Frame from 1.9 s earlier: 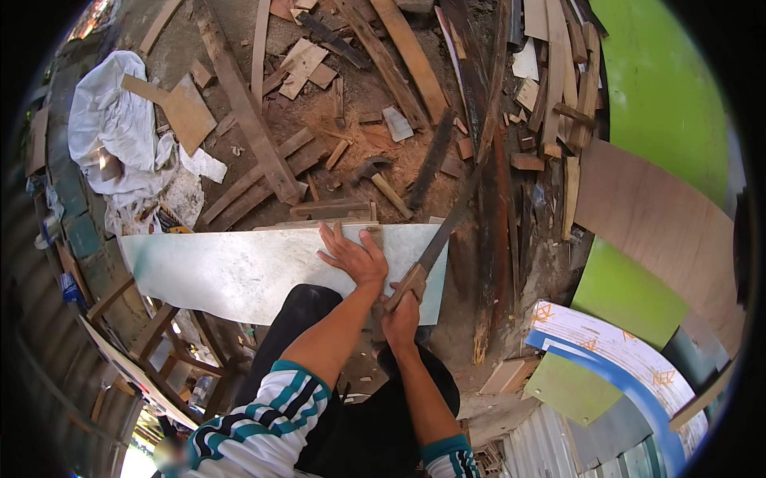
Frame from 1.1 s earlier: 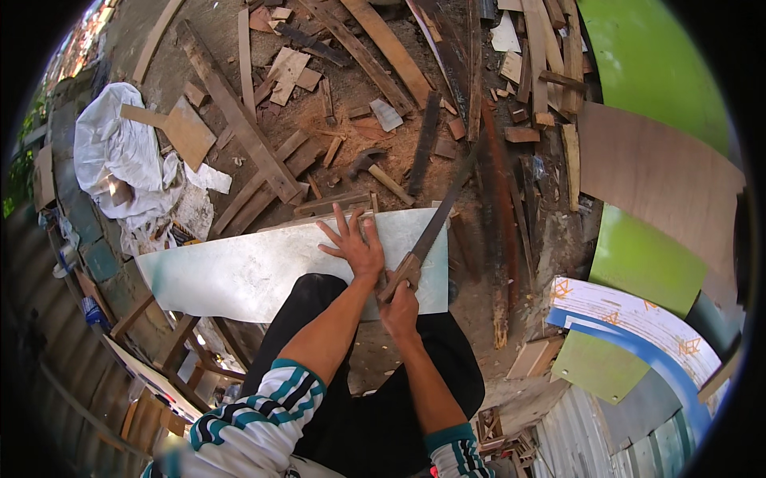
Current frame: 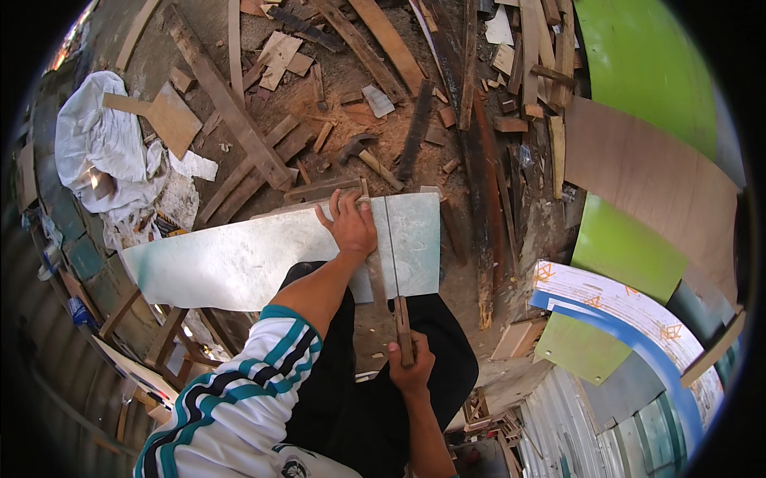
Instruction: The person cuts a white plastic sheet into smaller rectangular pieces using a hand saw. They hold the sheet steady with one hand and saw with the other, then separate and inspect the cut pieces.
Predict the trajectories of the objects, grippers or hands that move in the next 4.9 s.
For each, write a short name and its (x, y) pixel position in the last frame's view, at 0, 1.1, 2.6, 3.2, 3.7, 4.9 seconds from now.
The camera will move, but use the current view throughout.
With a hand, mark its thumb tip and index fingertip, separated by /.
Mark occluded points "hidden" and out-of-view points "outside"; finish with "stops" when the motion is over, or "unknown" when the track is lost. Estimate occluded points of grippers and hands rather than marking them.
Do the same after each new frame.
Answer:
left hand: (364, 205)/(357, 195) (357, 203)/(350, 191) (360, 199)/(356, 189) (359, 189)/(354, 179) (360, 187)/(355, 174) (362, 191)/(359, 180)
right hand: (390, 343)/(402, 335) (387, 345)/(405, 316) (388, 343)/(403, 311) (404, 330)/(411, 299) (409, 327)/(416, 295) (411, 344)/(426, 316)

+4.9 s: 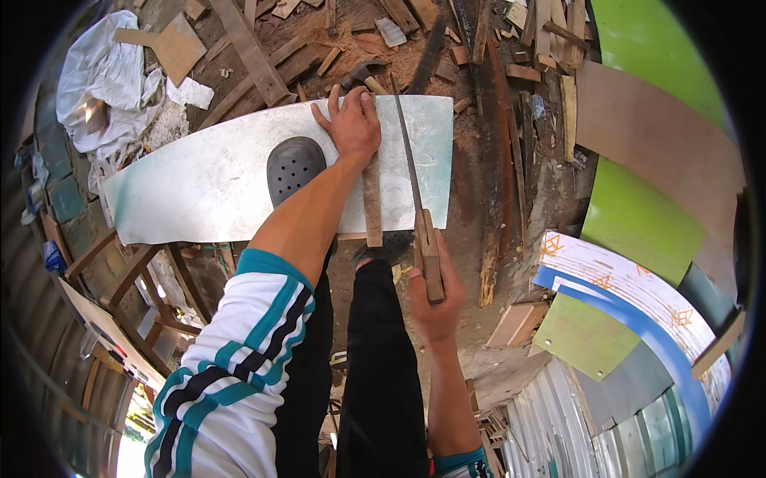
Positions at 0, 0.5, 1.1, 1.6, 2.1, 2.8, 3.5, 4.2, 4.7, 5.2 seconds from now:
hand saw with wooden handle: (415, 191) (400, 198) (393, 200) (391, 165) (389, 159) (389, 153) (408, 161) (390, 200) (388, 193) (387, 186)
narrow wooden guide strip: (371, 177) (378, 169) (377, 156) (379, 156) (377, 153) (377, 157) (371, 156) (372, 167) stops
right hand: (416, 271)/(438, 233) (396, 278)/(421, 235) (388, 288)/(414, 244) (381, 236)/(407, 195) (380, 218)/(406, 179) (379, 216)/(409, 176) (407, 241)/(430, 204) (385, 275)/(410, 235) (380, 267)/(407, 226) (378, 254)/(405, 214)

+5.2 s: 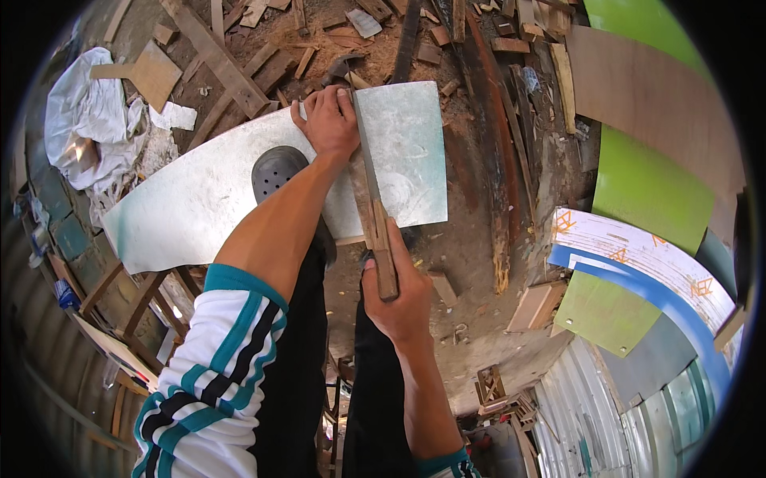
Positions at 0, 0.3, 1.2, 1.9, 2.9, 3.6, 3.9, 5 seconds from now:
hand saw with wooden handle: (373, 189) (374, 175) (425, 181) (383, 201) (378, 182) (379, 184) (378, 151) (380, 155)
narrow wooden guide strip: (358, 172) (358, 167) (351, 183) (358, 187) (358, 187) (358, 187) (358, 187) (356, 177)
left hand: (344, 92)/(342, 90) (346, 94)/(344, 92) (359, 115)/(345, 107) (354, 95)/(345, 92) (352, 96)/(343, 89) (351, 96)/(344, 90) (344, 90)/(338, 80) (352, 108)/(333, 96)
right hand: (373, 262)/(397, 217) (370, 245)/(395, 200) (419, 266)/(442, 235) (383, 288)/(404, 246) (378, 261)/(401, 211) (382, 256)/(406, 205) (385, 216)/(402, 172) (387, 218)/(402, 176)

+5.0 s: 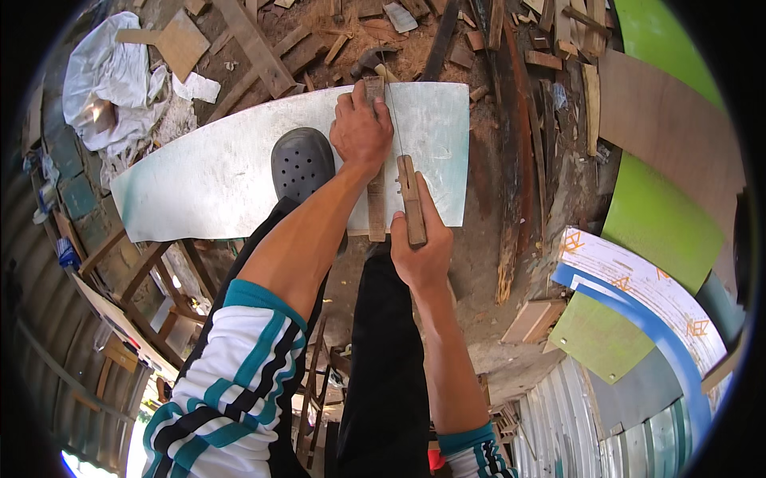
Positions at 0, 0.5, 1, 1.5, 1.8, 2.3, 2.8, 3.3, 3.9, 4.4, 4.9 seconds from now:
hand saw with wooden handle: (401, 151) (396, 170) (403, 164) (400, 159) (402, 165) (397, 167) (395, 173) (397, 177) (392, 178) (394, 184) (393, 195)
narrow wooden guide strip: (376, 170) (379, 146) (371, 148) (362, 157) (360, 161) (380, 159) (387, 154) (407, 170) (396, 164) stops
left hand: (377, 99)/(359, 84) (370, 92)/(364, 75) (372, 89)/(366, 77) (373, 90)/(368, 78) (373, 88)/(369, 76) (370, 86)/(364, 76) (369, 78)/(366, 78) (364, 72)/(356, 72) stops
right hand: (401, 215)/(421, 174) (388, 249)/(415, 202) (399, 244)/(425, 200) (396, 236)/(423, 189) (400, 239)/(424, 197) (392, 240)/(418, 194) (382, 248)/(412, 203) (380, 262)/(412, 214) (376, 259)/(408, 213) (382, 260)/(409, 212) (378, 276)/(411, 231)

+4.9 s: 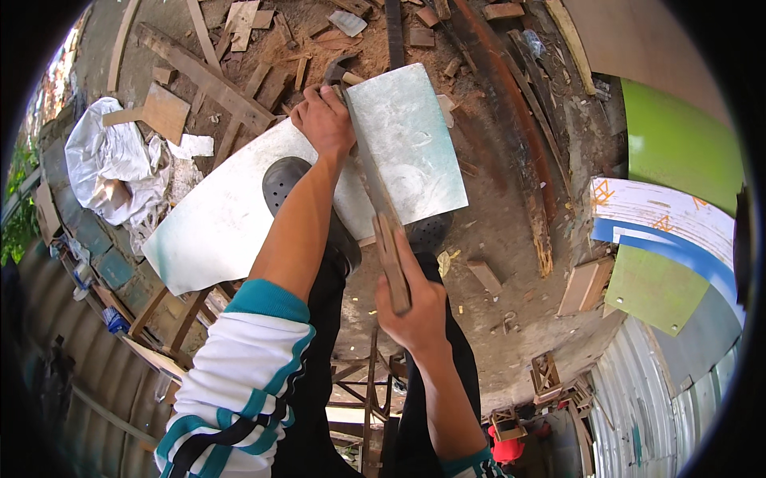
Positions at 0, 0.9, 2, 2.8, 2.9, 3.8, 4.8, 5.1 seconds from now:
hand saw with wooden handle: (376, 198) (366, 165) (369, 168) (364, 153) (377, 195) (386, 220) (369, 161) (394, 240)
right hand: (382, 282)/(403, 229) (380, 261)/(391, 210) (376, 252)/(388, 199) (373, 234)/(389, 182) (386, 281)/(401, 227) (396, 308)/(414, 255) (383, 254)/(394, 204) (405, 316)/(420, 267)

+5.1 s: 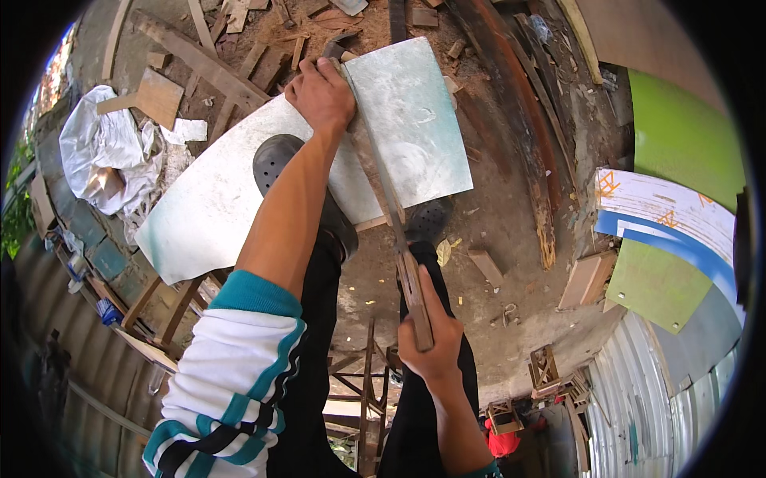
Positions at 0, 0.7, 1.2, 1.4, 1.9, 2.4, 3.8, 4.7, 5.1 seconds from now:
hand saw with wooden handle: (395, 222) (378, 184) (396, 238) (372, 139) (369, 137) (376, 148) (386, 200) (403, 249) (404, 267)
right hand: (406, 305)/(423, 252) (379, 282)/(400, 221) (406, 322)/(423, 270) (376, 216)/(394, 165) (368, 222)/(391, 170) (381, 227)/(400, 179) (384, 284)/(408, 235) (404, 335)/(428, 288) (403, 345)/(426, 300)

